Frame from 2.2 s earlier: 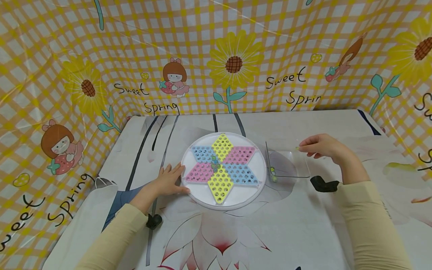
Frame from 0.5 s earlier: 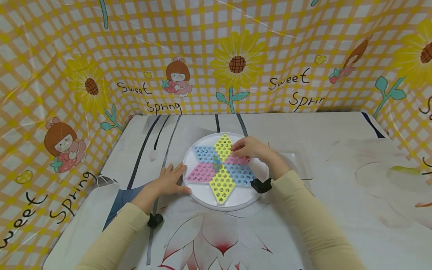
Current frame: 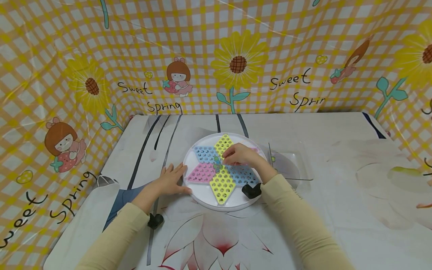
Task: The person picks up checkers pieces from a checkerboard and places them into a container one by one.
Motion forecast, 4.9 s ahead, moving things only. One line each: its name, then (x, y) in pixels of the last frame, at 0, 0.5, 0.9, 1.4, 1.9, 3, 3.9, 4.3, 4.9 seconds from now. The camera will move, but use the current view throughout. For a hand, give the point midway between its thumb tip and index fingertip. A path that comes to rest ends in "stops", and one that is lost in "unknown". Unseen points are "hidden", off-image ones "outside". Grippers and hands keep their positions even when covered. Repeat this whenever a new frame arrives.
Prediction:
teal glass marble: (220, 167) (220, 167) (221, 167) (221, 167) (222, 163) (245, 145) (276, 143) (285, 143) (296, 146)
right hand: (235, 160) (232, 166) (232, 168) (233, 169) (234, 164) (256, 147) (286, 145) (294, 145) (304, 147)

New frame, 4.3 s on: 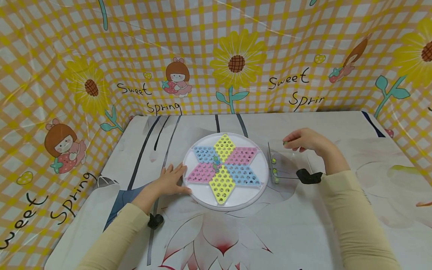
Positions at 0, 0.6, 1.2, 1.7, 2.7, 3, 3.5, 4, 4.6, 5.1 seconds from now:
teal glass marble: (284, 143) (295, 145) (298, 147) (279, 176) hidden hidden hidden hidden hidden hidden
right hand: (293, 144) (303, 146) (307, 147) (304, 144) (255, 144) (243, 148) (233, 157) (229, 161) stops

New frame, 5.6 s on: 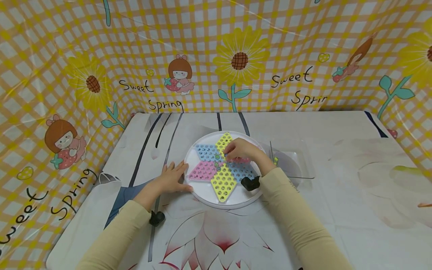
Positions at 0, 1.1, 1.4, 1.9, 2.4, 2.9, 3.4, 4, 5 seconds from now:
blue glass marble: (225, 154) (257, 139) (268, 139) (279, 140) (287, 141) (279, 171) stops
right hand: (237, 156) (268, 140) (278, 140) (288, 141) (296, 143) (298, 143) (288, 139) (264, 140) (234, 150)

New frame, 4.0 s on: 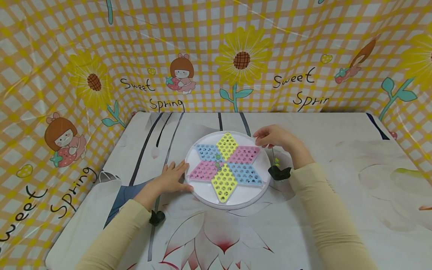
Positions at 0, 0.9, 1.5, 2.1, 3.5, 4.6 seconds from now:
green glass marble: (218, 157) (218, 157) (218, 157) (218, 156) (224, 149) (250, 139)
right hand: (266, 140) (235, 150) (229, 156) (229, 158) (235, 151) (260, 140)

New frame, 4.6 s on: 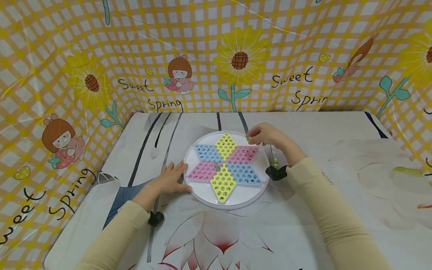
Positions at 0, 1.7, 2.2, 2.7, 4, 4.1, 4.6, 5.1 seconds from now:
green glass marble: (249, 139) (290, 140) (293, 142) (280, 159) hidden hidden hidden hidden
right hand: (258, 140) (297, 140) (301, 142) (300, 142) (256, 146) (253, 147) (238, 158) (232, 166)

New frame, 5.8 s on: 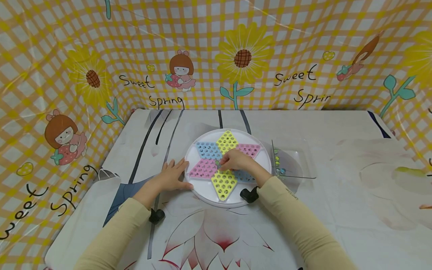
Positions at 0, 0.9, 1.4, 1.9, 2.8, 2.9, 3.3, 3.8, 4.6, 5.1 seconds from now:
pale green glass marble: (220, 166) (220, 166) (221, 165) (229, 158) (261, 146) (267, 144) (278, 144) (292, 145) (298, 146) (278, 168)
right hand: (232, 168) (232, 168) (234, 167) (243, 158) (273, 146) (278, 144) (288, 146) (301, 145) (307, 146) (306, 145)

